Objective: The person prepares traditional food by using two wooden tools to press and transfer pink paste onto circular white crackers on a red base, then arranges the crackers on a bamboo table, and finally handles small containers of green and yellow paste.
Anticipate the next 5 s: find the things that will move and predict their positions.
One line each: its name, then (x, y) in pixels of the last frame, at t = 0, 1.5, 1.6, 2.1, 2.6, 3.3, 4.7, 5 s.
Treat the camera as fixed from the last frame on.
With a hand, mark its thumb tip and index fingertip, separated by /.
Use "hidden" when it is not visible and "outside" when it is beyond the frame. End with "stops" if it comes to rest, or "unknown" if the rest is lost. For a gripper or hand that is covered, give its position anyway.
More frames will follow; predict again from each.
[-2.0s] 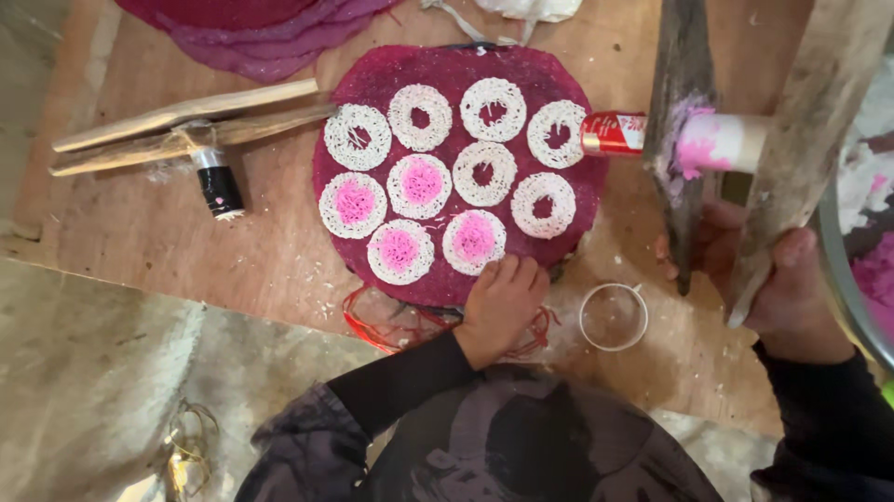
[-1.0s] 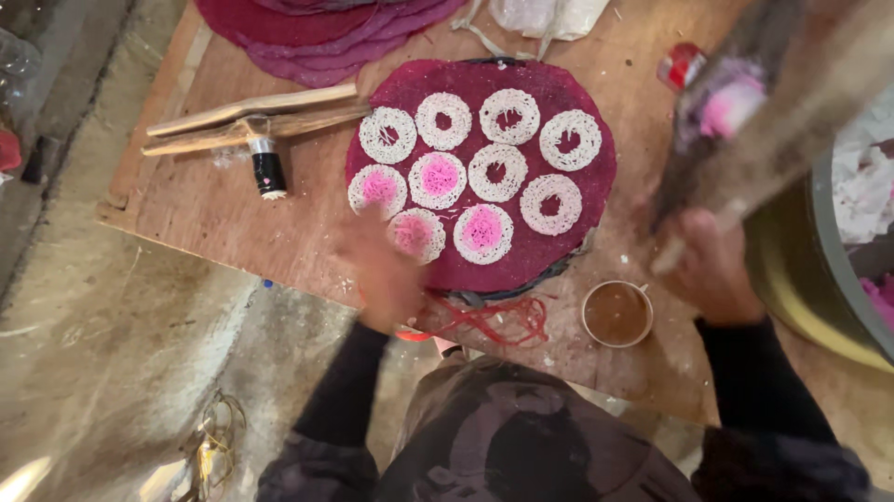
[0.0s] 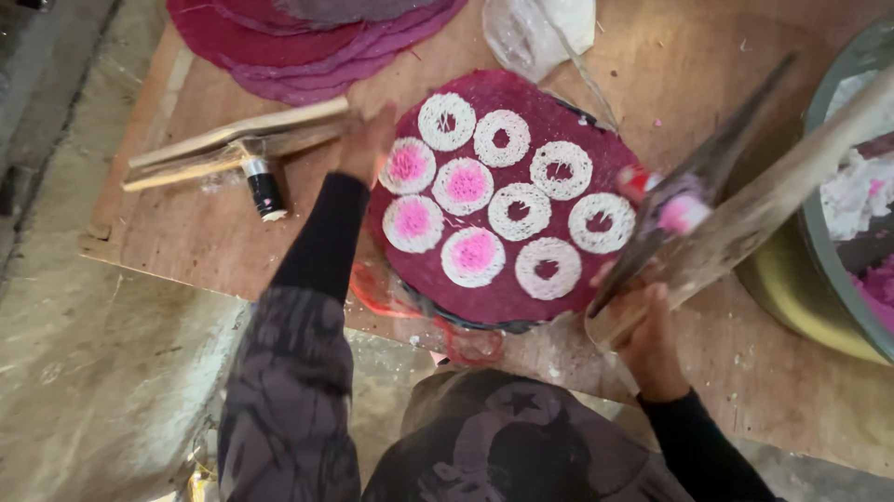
dark wooden press handle with red can barrel: (668, 205) (553, 274) (556, 273) (530, 215) (516, 207) (538, 201) (632, 246) (573, 257)
pale wooden press handle with white plunger: (740, 223) (583, 243) (588, 241) (579, 182) (549, 178) (584, 163) (719, 230) (631, 251)
left hand: (390, 109)/(372, 105) (420, 168)/(452, 204) (425, 169)/(454, 204) (376, 99)/(422, 139) (392, 104)/(422, 142) (364, 53)/(427, 86) (381, 123)/(372, 131) (457, 117)/(474, 89)
right hand: (664, 288)/(625, 262) (638, 265)/(660, 296) (640, 266)/(666, 295) (665, 208)/(656, 237) (611, 198)/(624, 219) (654, 225)/(628, 208) (661, 331)/(610, 281) (669, 329)/(635, 285)

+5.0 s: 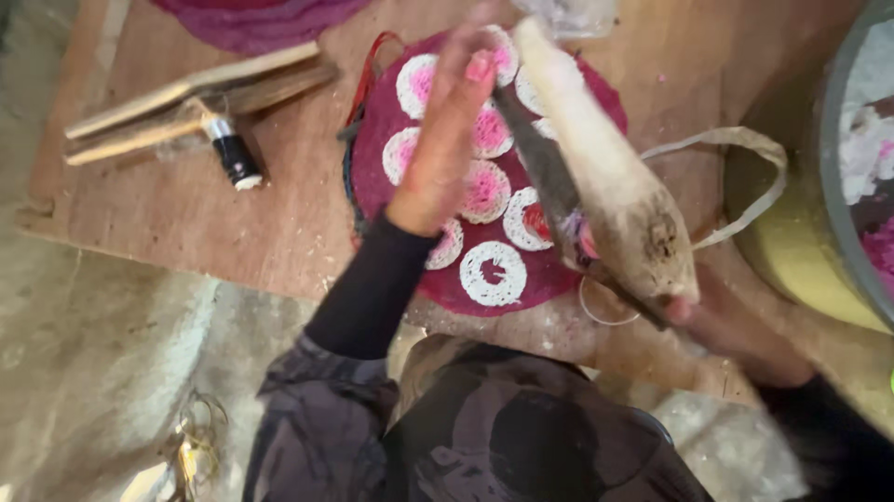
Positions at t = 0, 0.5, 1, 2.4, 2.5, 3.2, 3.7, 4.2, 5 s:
dark wooden press handle with red can barrel: (573, 230) (513, 275) (501, 283) (546, 222) (547, 218) (588, 153) (554, 142) (565, 136) (574, 86)
pale wooden press handle with white plunger: (636, 223) (551, 243) (534, 244) (582, 187) (583, 183) (632, 113) (586, 108) (604, 103) (630, 70)
left hand: (450, 72)/(468, 38) (327, 163)/(390, 204) (340, 178)/(376, 218) (412, 96)/(442, 132) (415, 100)/(445, 135) outside/(474, 31) (427, 3)/(458, 40) outside/(476, 13) (544, 130)/(551, 120)
right hand: (675, 307)/(636, 258) (616, 259)/(634, 298) (585, 257)/(630, 287) (637, 204)/(663, 243) (639, 201)/(671, 243) (701, 141)/(686, 180) (645, 136)/(670, 180) (662, 128)/(679, 162) (687, 114)/(681, 133)

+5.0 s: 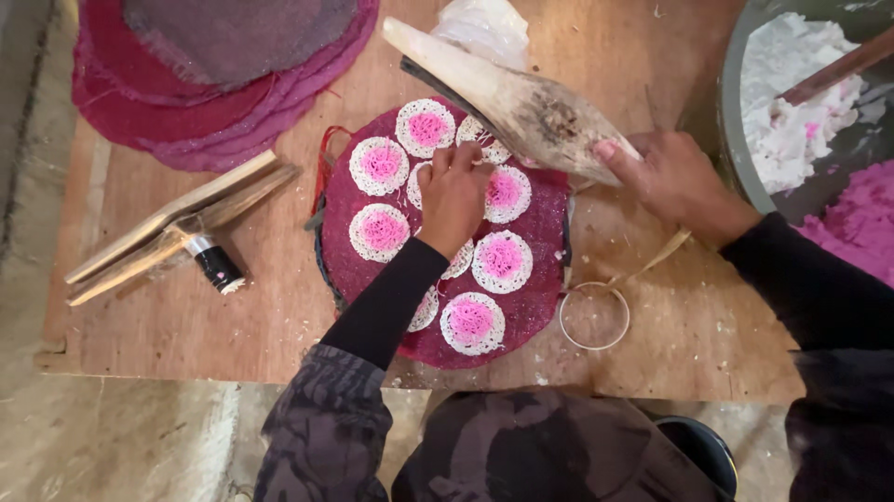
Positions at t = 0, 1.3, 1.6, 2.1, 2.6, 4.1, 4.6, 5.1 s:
dark wooden press handle with red can barrel: (500, 142) (540, 320) (539, 338) (568, 301) (558, 234) (528, 267) (476, 292) (528, 336)
pale wooden press handle with white plunger: (545, 119) (634, 296) (630, 385) (785, 338) (815, 341) (715, 288) (637, 211) (544, 180)
left hand: (488, 182)/(493, 171) (517, 356)/(514, 321) (526, 376)/(567, 332) (595, 318)/(610, 274) (580, 291)/(579, 253) (608, 300)/(609, 254) (527, 286)/(535, 240) (464, 276)/(469, 211)
right hand: (602, 149)/(610, 161) (598, 340)/(606, 238) (623, 391)/(630, 343) (753, 353)/(783, 361) (777, 418)/(788, 380) outside outside (882, 278)/(891, 284)

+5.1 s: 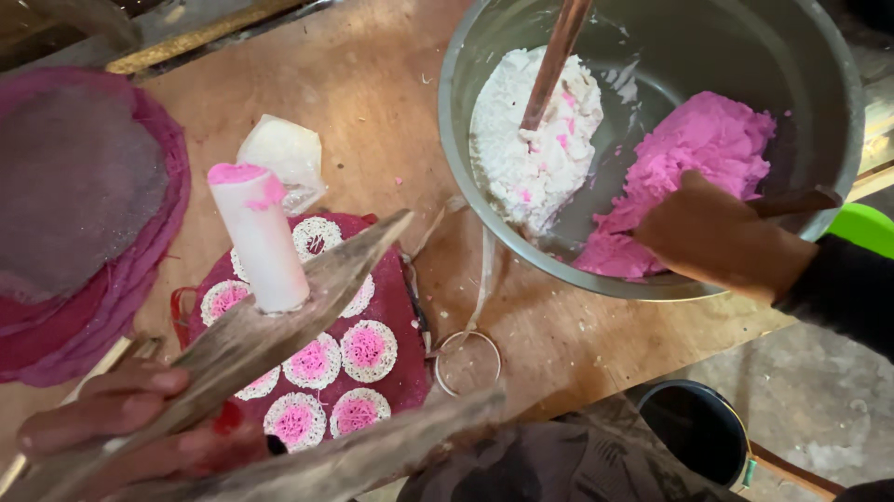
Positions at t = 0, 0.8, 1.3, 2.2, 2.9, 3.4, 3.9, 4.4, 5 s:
dark wooden press handle with red can barrel: (300, 474) (414, 311) (359, 294) (346, 293) (257, 301) outside (196, 365) (307, 474) (313, 281)
pale wooden press handle with white plunger: (279, 323) (341, 257) (276, 259) (268, 257) (271, 216) (348, 473) (533, 311) (369, 430) (347, 244)
dark wooden-handled spatula: (740, 212) (633, 373) outside (485, 355) (684, 280) (760, 228) (760, 228) hidden hidden
left hand: (224, 446)/(181, 404) (413, 287)/(394, 269) (337, 271)/(325, 243) (282, 277)/(312, 228) (251, 307)/(251, 258) outside (263, 363)/(219, 317) outside/(328, 461) (209, 426)/(156, 413)
right hand: (668, 243)/(676, 245) (692, 265)/(672, 238) (615, 371)/(576, 334) (558, 347)/(542, 314) (728, 308)/(714, 296) (638, 218)/(642, 215) (535, 292)/(488, 312) (391, 499)/(362, 384) (380, 369)/(364, 340)

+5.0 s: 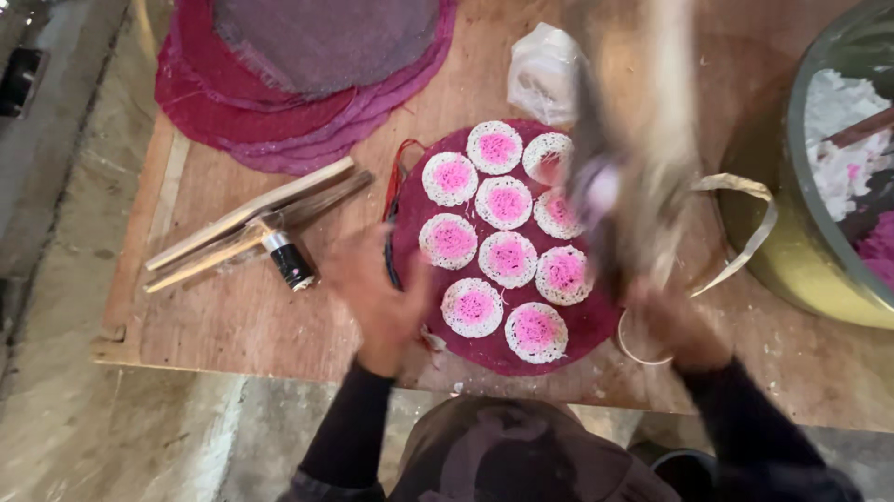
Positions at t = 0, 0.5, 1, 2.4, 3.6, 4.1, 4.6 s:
round tray with maroon cloth and crackers: (506, 247) (508, 247) (499, 266) stops
dark wooden press handle with red can barrel: (594, 188) (650, 122) (658, 232) (601, 218) (607, 223) (678, 114) (680, 116)
pale wooden press handle with white plunger: (664, 167) (703, 121) (731, 224) (626, 164) (668, 182) (643, 114) (643, 131)
left hand: (435, 271)/(394, 238) (390, 268)/(380, 265) (553, 150)/(509, 100) (461, 135)/(492, 164) (424, 108)/(476, 91) (338, 290)/(328, 286) (306, 272)/(273, 270)
right hand: (635, 293)/(600, 264) (663, 195)/(622, 205) (720, 323)/(692, 289) (693, 199)/(715, 238) (726, 215)/(698, 226) (651, 167)/(693, 155) (646, 200)/(701, 167)

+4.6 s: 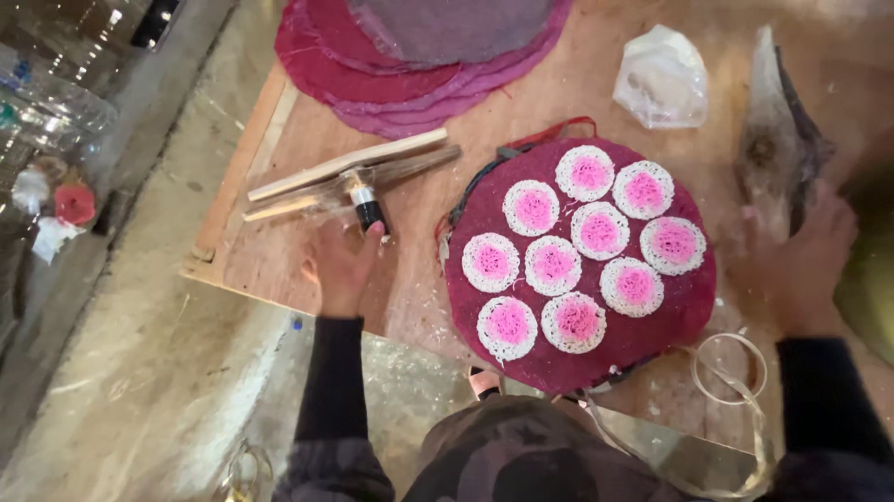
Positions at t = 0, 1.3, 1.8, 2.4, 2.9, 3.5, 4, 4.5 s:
round tray with maroon cloth and crackers: (578, 265) (578, 265) (601, 254) (605, 307) (437, 136) (283, 83) (251, 138) (289, 240)
pale wooden press handle with white plunger: (765, 146) (791, 141) (791, 141) (791, 141) hidden hidden hidden hidden
left hand: (381, 233)/(351, 226) (452, 175)/(450, 174) (452, 192)/(449, 201) (336, 234)/(422, 203) (57, 204)/(120, 203) (152, 182)/(222, 146) outside/(55, 72) outside
right hand: (744, 223)/(816, 198) (660, 377)/(644, 357) (683, 323)/(655, 303) (809, 281)/(754, 244) (627, 112)/(588, 105) (523, 21)/(480, 29) (474, 3)/(413, 16) (469, 81)/(467, 83)

